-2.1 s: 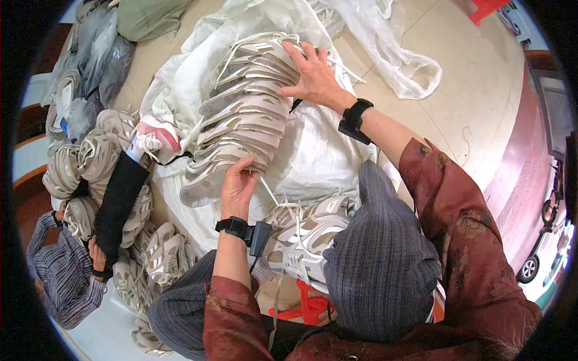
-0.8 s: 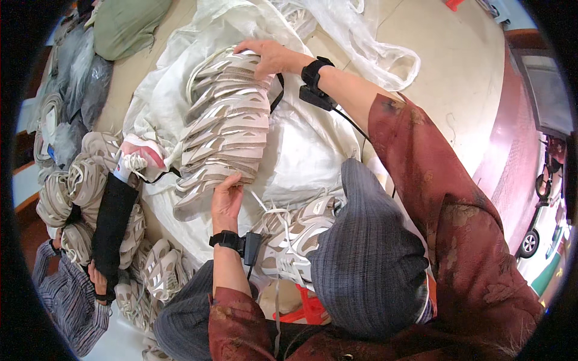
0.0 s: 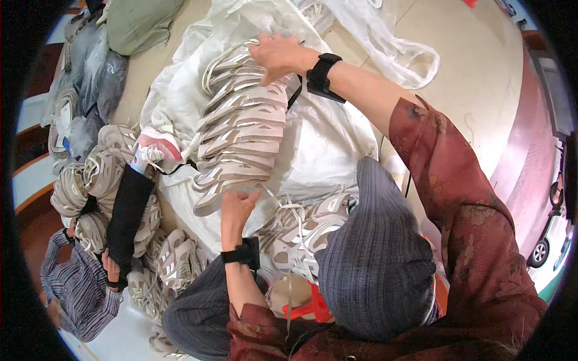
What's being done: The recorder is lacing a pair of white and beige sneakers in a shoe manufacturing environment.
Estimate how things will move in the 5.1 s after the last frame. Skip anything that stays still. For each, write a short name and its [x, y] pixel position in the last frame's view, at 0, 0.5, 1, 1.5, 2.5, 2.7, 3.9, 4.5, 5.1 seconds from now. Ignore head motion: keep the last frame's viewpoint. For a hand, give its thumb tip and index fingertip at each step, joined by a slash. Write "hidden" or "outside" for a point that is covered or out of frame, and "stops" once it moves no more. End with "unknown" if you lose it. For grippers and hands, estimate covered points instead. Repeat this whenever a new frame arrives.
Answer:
nested stack of white and beige sneaker uppers: [244, 122] [243, 124] [237, 125] [250, 120] [244, 129] [243, 126] [258, 140] stops
left hand: [256, 189]/[252, 196] [273, 131]/[262, 108] [266, 126]/[252, 106] [246, 152]/[248, 144] [263, 185]/[264, 194] [257, 185]/[256, 191] [191, 230]/[196, 210] outside [239, 335]/[244, 311]
right hand: [270, 83]/[257, 55] [274, 74]/[253, 49] [279, 84]/[260, 63] [286, 68]/[275, 38] [285, 90]/[264, 52] [287, 91]/[266, 52] [334, 112]/[326, 98] [336, 283]/[332, 253] [379, 256]/[383, 243]

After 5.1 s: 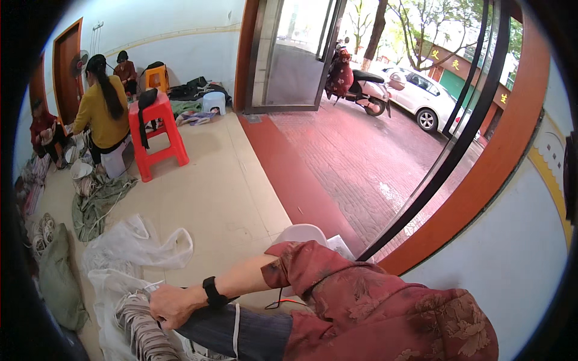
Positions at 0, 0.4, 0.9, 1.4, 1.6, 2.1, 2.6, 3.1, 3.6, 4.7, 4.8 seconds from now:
right hand: [169, 323]/[167, 318] [170, 320]/[169, 316] [164, 318]/[163, 315] [164, 317]/[160, 308] [160, 323]/[158, 315] [167, 314]/[165, 309] [167, 315]/[167, 311] [167, 316]/[167, 313] [170, 312]/[170, 308] [168, 328]/[165, 325] [164, 321]/[161, 318]

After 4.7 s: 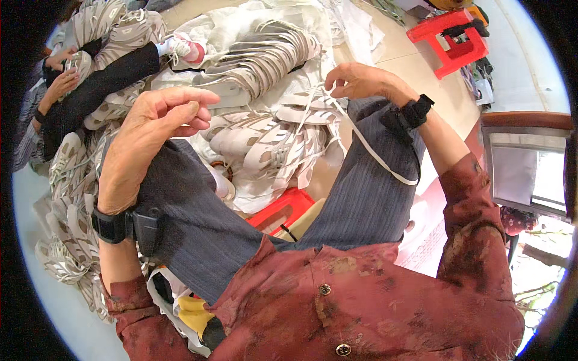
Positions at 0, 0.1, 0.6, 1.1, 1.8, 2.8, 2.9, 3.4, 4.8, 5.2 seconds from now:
white and beige laced sneaker upper: [305, 106] [305, 106] [305, 106] [305, 106] [305, 106] [305, 106] [305, 106] [305, 106] [317, 111] [322, 79]
left hand: [199, 103]/[215, 104] [205, 100]/[221, 103] [226, 95]/[240, 101] [230, 92]/[244, 99] [230, 112]/[247, 111] [231, 125]/[263, 103] unknown
right hand: [333, 93]/[328, 87] [338, 87]/[335, 82] [336, 83]/[335, 81] [322, 85]/[319, 83] [316, 83]/[313, 80] [313, 84]/[302, 78] [308, 83]/[298, 77] [310, 84]/[308, 81] [344, 97]/[341, 94] [359, 73]/[354, 69]

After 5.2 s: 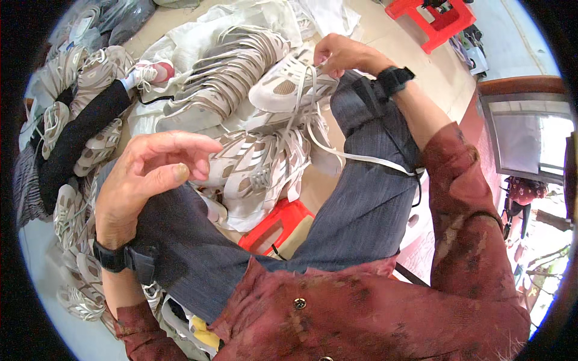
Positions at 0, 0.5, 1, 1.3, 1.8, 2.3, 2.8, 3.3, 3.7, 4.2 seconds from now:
white and beige laced sneaker upper: [291, 83] [313, 93] [263, 103] [168, 134] [118, 224] [127, 227] [125, 228] [136, 234] [149, 253] [152, 256]
left hand: [193, 173]/[216, 151] [208, 158]/[226, 139] [204, 117]/[223, 94] [105, 154]/[125, 129] [93, 274]/[96, 248] [101, 273]/[106, 245] [98, 274]/[101, 246] [106, 282]/[110, 254] [124, 307]/[121, 286] [123, 309]/[119, 288]
right hand: [327, 71]/[321, 67] [346, 69]/[343, 68] [344, 46]/[331, 47] [324, 38]/[308, 40] [265, 148]/[253, 141] [259, 228]/[247, 233] [235, 153]/[232, 147] [233, 135]/[237, 137] [235, 141]/[240, 137] [231, 140]/[235, 137]

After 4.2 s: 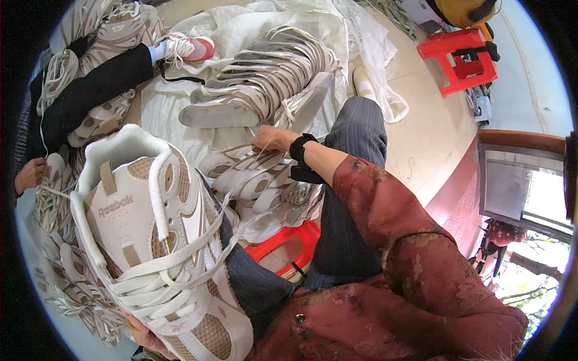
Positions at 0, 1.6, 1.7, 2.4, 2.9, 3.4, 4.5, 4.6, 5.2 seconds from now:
white and beige laced sneaker upper: [158, 262] [152, 267] [151, 269] [146, 263] [146, 264] [145, 259] [147, 247] [145, 247] [155, 228]
white and beige laced sneaker upper: [305, 102] [305, 102] [305, 102] [305, 102] [305, 102] [305, 102] [300, 122] [299, 123] [362, 84]
left hand: [126, 327]/[121, 300] [131, 316]/[117, 298] [131, 317]/[117, 298] [124, 317]/[113, 294] [128, 293]/[122, 268] [116, 293]/[114, 266] [114, 307]/[117, 269] [113, 308]/[114, 270] [110, 286]/[118, 242]
right hand: [256, 145]/[259, 142] [213, 144]/[201, 130] [207, 145]/[193, 129] [219, 116]/[211, 97] [238, 145]/[239, 142] [234, 123]/[233, 121] [311, 110]/[308, 106] [311, 110]/[307, 106] [388, 67]/[392, 68]

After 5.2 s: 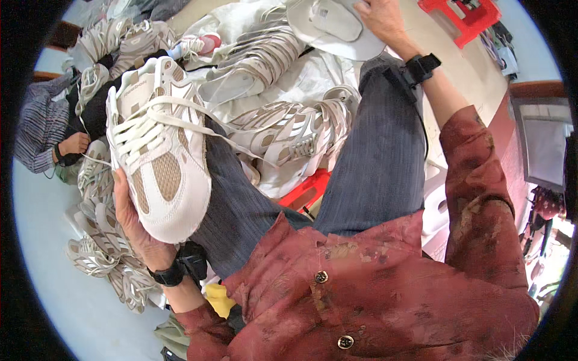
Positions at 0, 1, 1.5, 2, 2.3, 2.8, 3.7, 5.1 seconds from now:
white and beige laced sneaker upper: [157, 140] [344, 168] [322, 160] [305, 157] [298, 159] [153, 165] [295, 58] [359, 104]
white and beige laced sneaker upper: [334, 24] [463, 66] [443, 72] [414, 102] [409, 103] [422, 124] [399, 144] hidden
left hand: [115, 176]/[131, 151] [313, 190]/[313, 156] [282, 175]/[284, 144] [272, 87]/[258, 80] [265, 95]/[265, 86] [84, 165]/[107, 122] [233, 10]/[248, 8] [306, 42]/[318, 27]
right hand: [357, 6]/[365, 7] [483, 68]/[478, 70] [458, 65]/[456, 68] [375, 146]/[378, 133] [366, 147]/[371, 137] [358, 169]/[364, 157] [349, 189]/[345, 182] [392, 160]/[400, 154]

